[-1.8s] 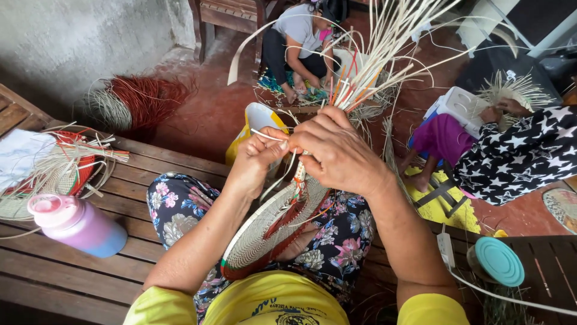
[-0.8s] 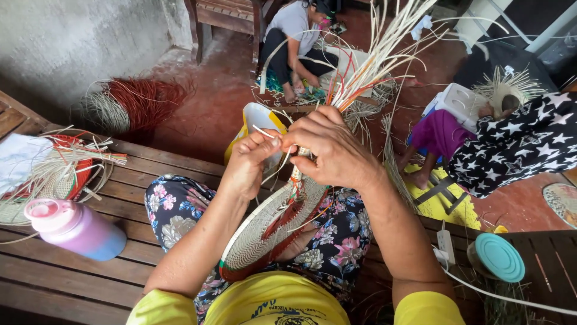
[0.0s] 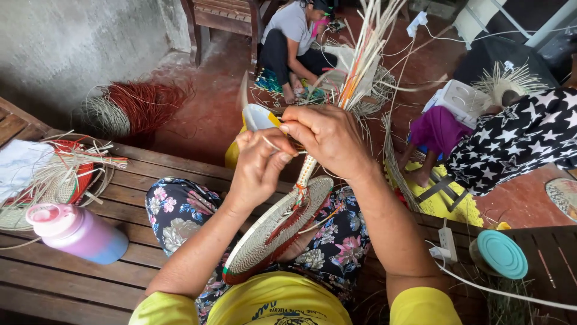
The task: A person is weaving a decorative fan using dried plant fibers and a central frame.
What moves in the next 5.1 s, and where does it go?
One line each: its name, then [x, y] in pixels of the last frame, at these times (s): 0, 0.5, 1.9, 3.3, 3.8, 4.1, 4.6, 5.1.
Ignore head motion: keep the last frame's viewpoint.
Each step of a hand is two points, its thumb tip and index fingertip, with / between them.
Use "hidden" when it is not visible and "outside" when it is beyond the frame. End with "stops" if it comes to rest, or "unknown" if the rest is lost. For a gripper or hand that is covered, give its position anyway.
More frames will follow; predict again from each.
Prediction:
left hand: [290, 154]/[293, 152] [275, 142]/[277, 137] [289, 172]/[294, 171] [272, 149]/[274, 145] [284, 166]/[288, 162] [287, 171]/[293, 171] [275, 156]/[280, 150] [292, 175]/[298, 174]
right hand: [286, 125]/[276, 119] [285, 150]/[276, 149] [284, 130]/[273, 123] [287, 156]/[272, 152] [289, 139]/[275, 132] [285, 134]/[274, 128] [287, 156]/[270, 158] [290, 133]/[276, 126]

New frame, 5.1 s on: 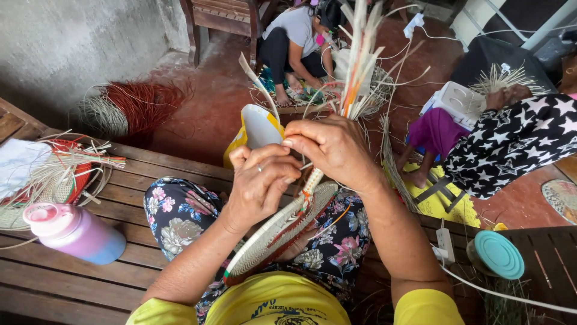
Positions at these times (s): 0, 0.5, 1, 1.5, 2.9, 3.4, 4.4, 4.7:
left hand: [293, 176]/[299, 175] [278, 155]/[280, 149] [289, 183]/[295, 181] [271, 155]/[274, 150] [281, 163]/[284, 159] [267, 152]/[272, 148] [277, 165]/[282, 164] [276, 161]/[281, 161]
right hand: [292, 135]/[278, 127] [295, 168]/[275, 158] [292, 146]/[279, 140] [288, 167]/[271, 158] [285, 142]/[267, 135] [287, 134]/[271, 126] [278, 133]/[269, 130] [283, 133]/[271, 130]

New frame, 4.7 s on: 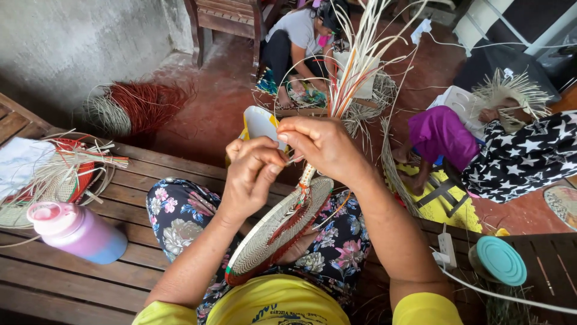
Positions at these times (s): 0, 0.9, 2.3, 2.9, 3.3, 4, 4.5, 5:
woven straw fan with loose fiber ends: [299, 196] [302, 195] [298, 194] [301, 198] [297, 200] [301, 203] [309, 200] [312, 202]
left hand: [279, 163]/[284, 163] [283, 176]/[287, 176] [277, 152]/[271, 148] [283, 173]/[292, 177] [277, 177]/[281, 176] [298, 179]/[303, 180] [307, 190]/[311, 184] [312, 208]/[312, 199]
right hand: [286, 135]/[274, 132] [278, 138]/[266, 137] [285, 153]/[286, 154] unknown

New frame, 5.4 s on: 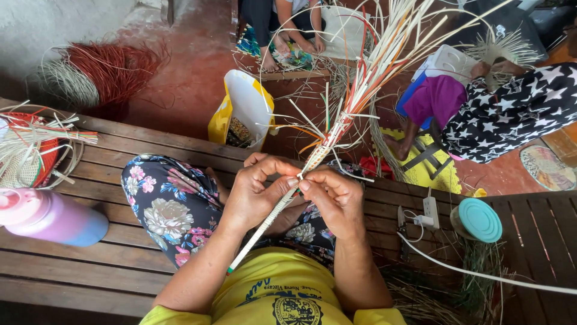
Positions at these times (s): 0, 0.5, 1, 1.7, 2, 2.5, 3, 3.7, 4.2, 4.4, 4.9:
woven straw fan with loose fiber ends: [301, 176] [300, 172] [301, 172] [299, 175] [293, 172] [289, 163] [291, 170] [277, 173] [267, 171] [269, 173] [277, 173]
left hand: [300, 181]/[297, 173] [297, 175]/[297, 162] [294, 172]/[300, 164] [301, 181]/[311, 171] [295, 175]/[302, 169] [294, 168]/[290, 168] [296, 176]/[296, 179] [268, 166]/[268, 164] [263, 167]/[259, 167] [269, 167]/[266, 170] [272, 170]/[267, 175]
right hand: [297, 183]/[299, 189] [302, 171]/[308, 153] [320, 169]/[316, 158] [302, 164]/[294, 168] [295, 158]/[290, 154] [287, 153]/[282, 155] [293, 151]/[291, 150] [365, 137]/[351, 125] [279, 148]/[294, 133] [279, 150]/[291, 121] [290, 154]/[289, 120]

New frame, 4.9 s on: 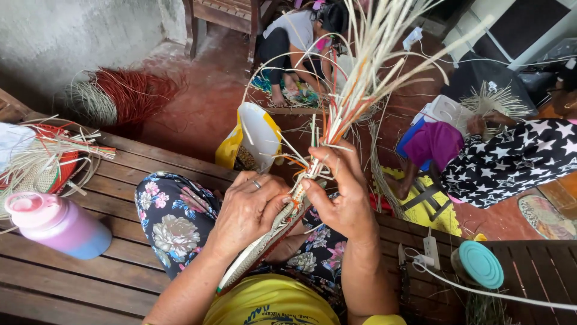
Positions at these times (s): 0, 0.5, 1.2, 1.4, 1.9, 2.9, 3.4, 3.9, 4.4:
woven straw fan with loose fiber ends: [296, 198] [298, 199] [297, 195] [294, 197] [295, 192] [306, 195] [303, 197] [281, 172] [295, 191]
left hand: [291, 194]/[285, 199] [294, 197]/[288, 202] [283, 189]/[286, 169] [296, 157]/[295, 134] [298, 141]/[310, 133] [308, 168]/[313, 161] [289, 161]/[307, 151] [271, 118]/[276, 115] [306, 143]/[308, 146]
right hand: [308, 181]/[311, 151] [309, 188]/[322, 147] [294, 186]/[288, 184] [283, 187]/[275, 182] [391, 228]/[387, 205] [320, 179]/[322, 158] [315, 187]/[299, 168] [317, 224]/[304, 207] [310, 176]/[304, 150]

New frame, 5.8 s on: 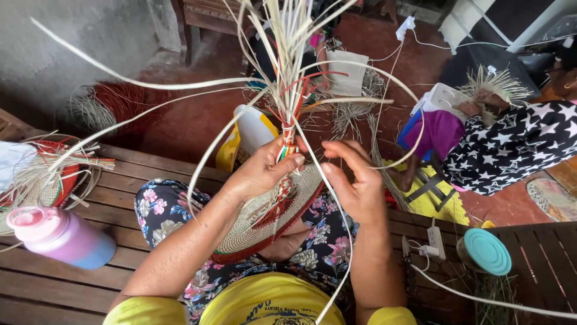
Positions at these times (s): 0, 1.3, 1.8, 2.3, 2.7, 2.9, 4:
woven straw fan with loose fiber ends: [284, 187] [290, 187] [289, 188] [279, 194] [280, 193] [276, 198] [297, 194]
left hand: [301, 160]/[307, 151] [308, 172]/[319, 165] [269, 150]/[272, 140] [283, 144]/[294, 151] [287, 138]/[296, 161] [288, 148]/[298, 153] [316, 166]/[316, 166]
right hand: [323, 165]/[323, 146] [297, 164]/[288, 142] [275, 171]/[279, 174] [265, 176]/[265, 174] [268, 174]/[266, 183] [266, 166]/[275, 177] [298, 107]/[309, 142]

